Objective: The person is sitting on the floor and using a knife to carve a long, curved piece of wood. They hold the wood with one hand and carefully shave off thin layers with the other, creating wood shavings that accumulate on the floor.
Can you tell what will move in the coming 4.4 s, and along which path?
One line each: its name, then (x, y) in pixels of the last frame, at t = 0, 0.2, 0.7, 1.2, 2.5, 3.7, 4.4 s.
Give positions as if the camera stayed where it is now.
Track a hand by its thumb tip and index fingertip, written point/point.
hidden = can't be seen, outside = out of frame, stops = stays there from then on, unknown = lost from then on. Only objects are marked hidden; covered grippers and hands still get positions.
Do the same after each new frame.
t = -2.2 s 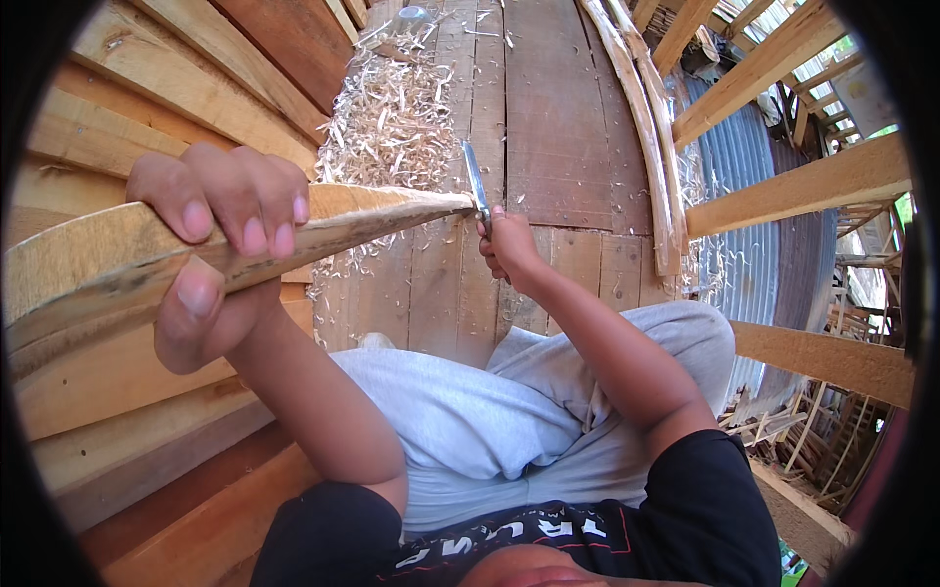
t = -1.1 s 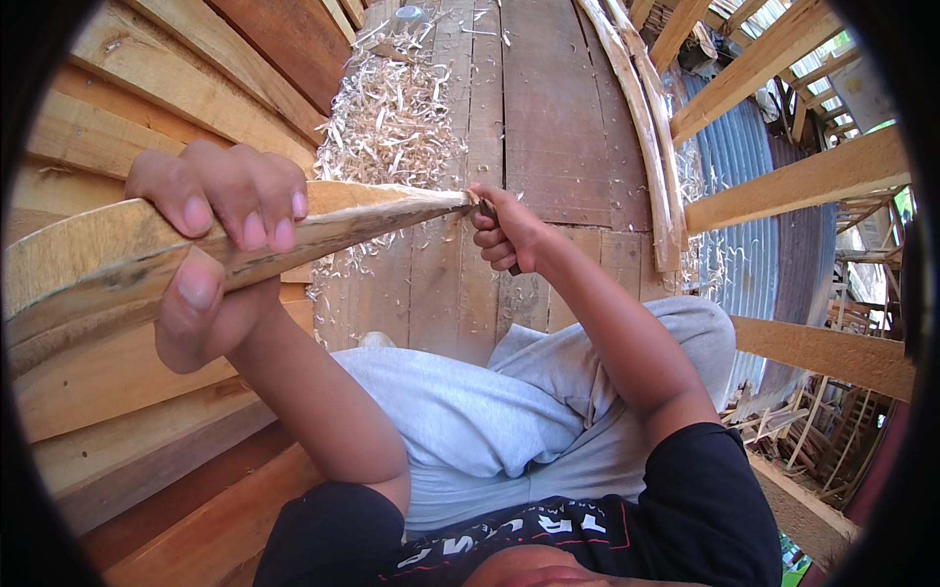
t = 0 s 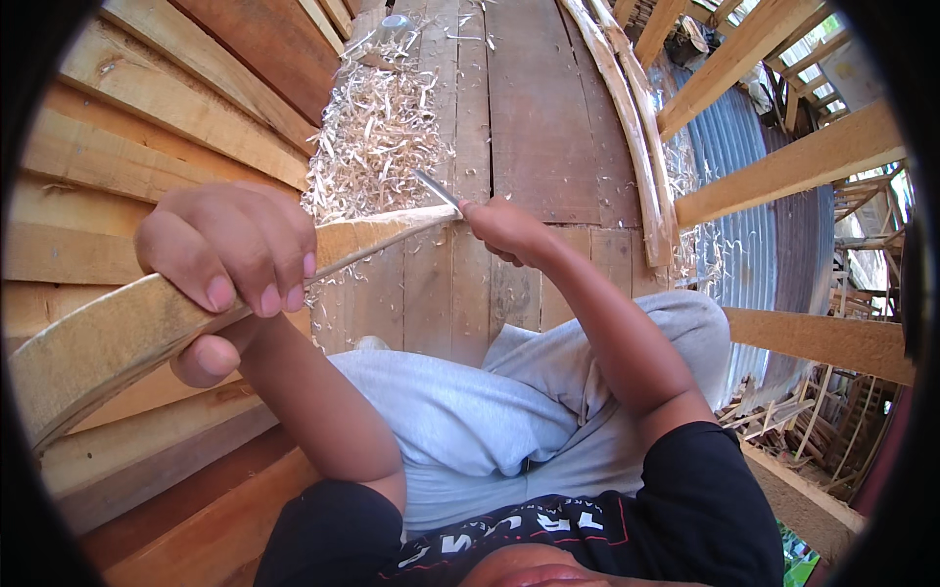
long wooden stave with bark patch: (206, 316) (218, 324) (225, 314) (220, 309) (185, 264) (128, 188) (154, 138)
carving knife: (449, 198) (442, 201) (450, 195) (438, 196) (458, 194) (471, 187) (506, 180)
left hand: (236, 371)/(209, 299) (250, 374)/(218, 302) (246, 360)/(221, 290) (243, 359)/(227, 284) (234, 309)/(222, 234) (254, 188)/(243, 149) (282, 141)/(255, 104)
right hand: (465, 202)/(491, 234) (456, 202)/(482, 236) (455, 196)/(478, 236) (457, 200)/(476, 239) (463, 197)/(471, 236) (480, 194)/(487, 231) (503, 195)/(499, 213)

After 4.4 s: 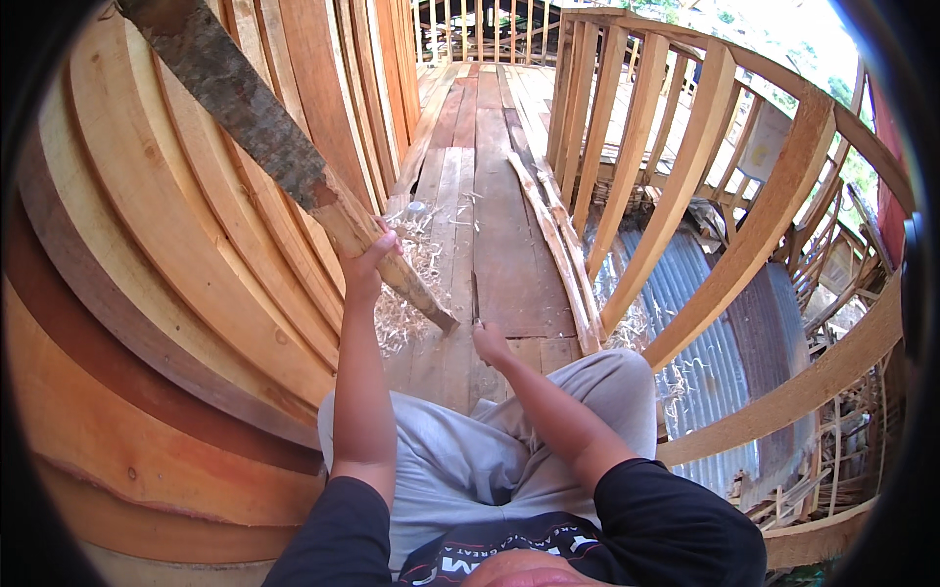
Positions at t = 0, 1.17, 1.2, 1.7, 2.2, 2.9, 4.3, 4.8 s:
long wooden stave with bark patch: (338, 213) (345, 196) (347, 198) (325, 225) (341, 228) (341, 244) (343, 249) (352, 251)
carving knife: (477, 311) (444, 315) (446, 316) (443, 321) (423, 300) (429, 314) (433, 316) (427, 312)
left hand: (391, 235)/(380, 220) (398, 222)/(390, 213) (397, 224)/(390, 214) (375, 240)/(370, 231) (379, 237)/(375, 225) (368, 244)/(364, 235) (368, 244)/(354, 232) (380, 254)/(363, 232)
right hand: (475, 320)/(473, 334) (443, 319)/(443, 329) (443, 320)/(442, 330) (448, 319)/(442, 340) (440, 304)/(440, 329) (436, 310)/(439, 331) (450, 310)/(447, 333) (444, 310)/(443, 329)

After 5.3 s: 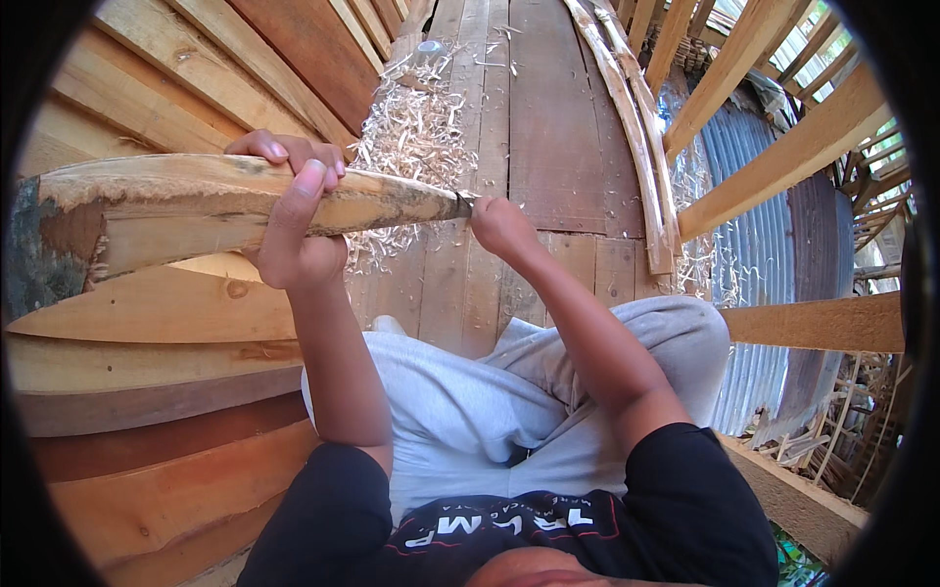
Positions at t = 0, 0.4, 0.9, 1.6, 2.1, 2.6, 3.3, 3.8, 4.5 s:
long wooden stave with bark patch: (247, 201) (241, 206) (253, 197) (244, 208) (244, 215) (217, 229) (216, 224) (219, 224) (214, 250)
carving knife: (466, 201) (455, 203) (475, 198) (470, 208) (476, 204) (478, 200) (485, 201) (491, 183) (504, 182)
left hand: (309, 179)/(273, 151) (300, 192)/(265, 157) (313, 190)/(281, 156) (312, 206)/(278, 168) (299, 220)/(268, 180) (282, 245)/(258, 204) (274, 229)/(254, 197) (284, 223)/(259, 191) (305, 243)/(277, 214)
right hand: (479, 204)/(483, 219) (471, 200)/(473, 218) (488, 203)/(490, 217) (484, 197)/(491, 216) (491, 196)/(496, 217) (493, 186)/(511, 207) (499, 208)/(481, 229) (485, 190)/(479, 216) (483, 191)/(486, 207)

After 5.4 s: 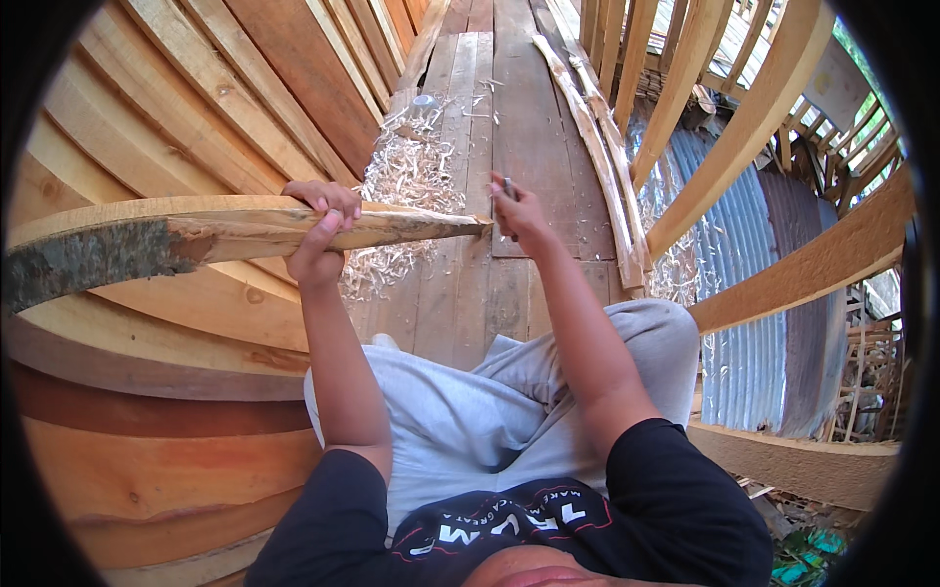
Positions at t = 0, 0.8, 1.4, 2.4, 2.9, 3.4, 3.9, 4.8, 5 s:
long wooden stave with bark patch: (257, 227) (260, 199) (276, 190) (258, 185) (254, 191) (252, 198) (265, 179) (240, 160) (249, 140)
carving knife: (507, 188) (468, 242) (420, 228) (448, 230) (447, 231) (439, 238) (449, 231) (458, 235) (458, 237)
left hand: (334, 220)/(316, 206) (339, 202)/(318, 153) (312, 153)/(298, 165) (304, 150)/(288, 153) (299, 158)/(283, 160) (302, 161)/(289, 164) (324, 146)/(319, 157) (339, 161)/(331, 175) (350, 160)/(336, 167)
right hand: (503, 185)/(493, 192) (472, 246)/(468, 273) (442, 223)/(448, 248) (469, 232)/(475, 250) (468, 238)/(474, 254) (453, 229)/(460, 249) (469, 232)/(474, 249) (473, 240)/(479, 251) (475, 241)/(480, 253)

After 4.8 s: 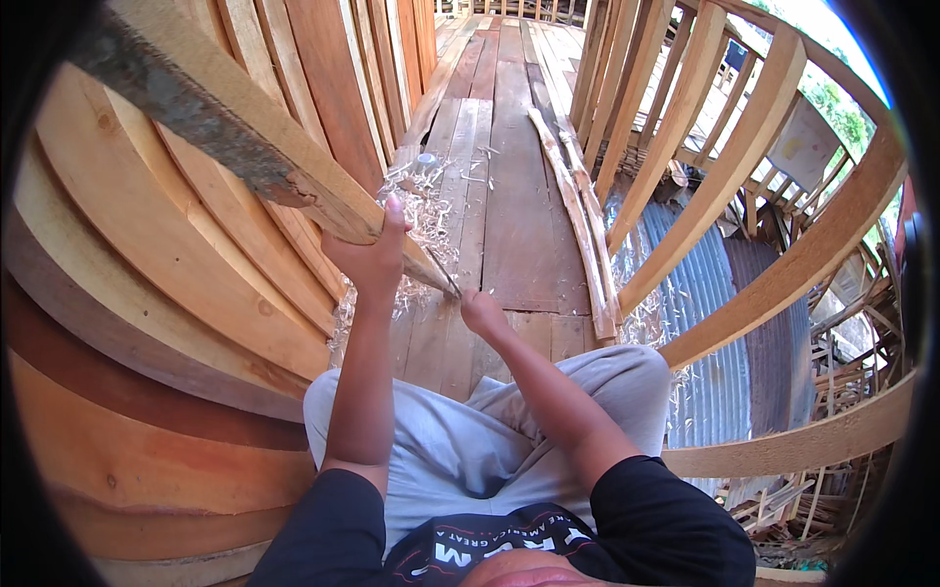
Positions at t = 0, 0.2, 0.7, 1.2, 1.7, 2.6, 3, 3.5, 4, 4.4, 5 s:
long wooden stave with bark patch: (301, 172) (312, 157) (305, 157) (285, 216) (326, 220) (340, 221) (342, 233) (334, 231) (343, 235) (338, 235) (348, 235)
left hand: (390, 195)/(379, 206) (400, 196)/(383, 200) (387, 194)/(366, 194) (357, 202)/(344, 210) (355, 192)/(345, 206) (364, 189)/(352, 198) (364, 196)/(359, 212) (360, 201)/(351, 209) (336, 195)/(324, 202) (324, 196)/(312, 207) (337, 197)/(329, 203)
right hand: (467, 290)/(469, 301) (469, 290)/(471, 303) (457, 294)/(461, 305) (455, 282)/(460, 312) (458, 287)/(461, 296) (457, 284)/(460, 300) (449, 282)/(452, 299) (470, 292)/(472, 305) (464, 275)/(473, 298) stops

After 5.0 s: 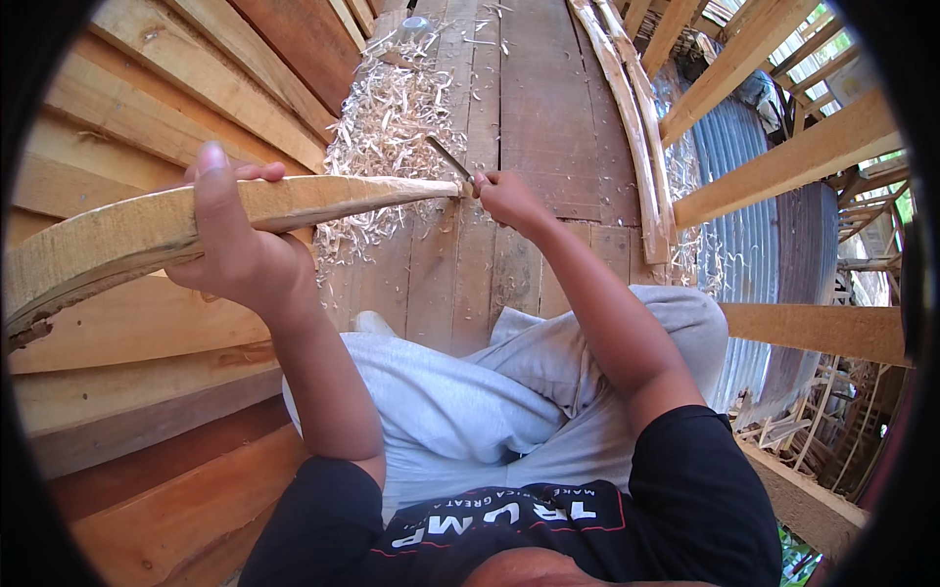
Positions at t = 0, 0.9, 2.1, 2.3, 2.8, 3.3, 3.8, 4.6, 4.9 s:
long wooden stave with bark patch: (250, 205) (238, 208) (182, 240) (179, 239) (168, 239) (178, 231) (174, 231) stops
carving knife: (460, 169) (418, 179) (441, 194) (440, 195) (442, 203) (447, 200) (444, 202) (415, 195) (396, 192)
left hand: (211, 149)/(205, 162) (197, 156)/(210, 177) (206, 208)/(199, 196) (204, 207)/(186, 189) (195, 210)/(184, 193) (219, 179)/(193, 179) (198, 175)/(183, 179) (206, 170)/(185, 182) (201, 195)/(191, 190)
right hand: (478, 174)/(481, 199) (435, 181)/(453, 223) (459, 203)/(454, 235) (453, 202)/(466, 232) (448, 208)/(463, 239) (458, 210)/(462, 241) (452, 206)/(467, 241) (433, 206)/(439, 248) (422, 198)/(453, 233)

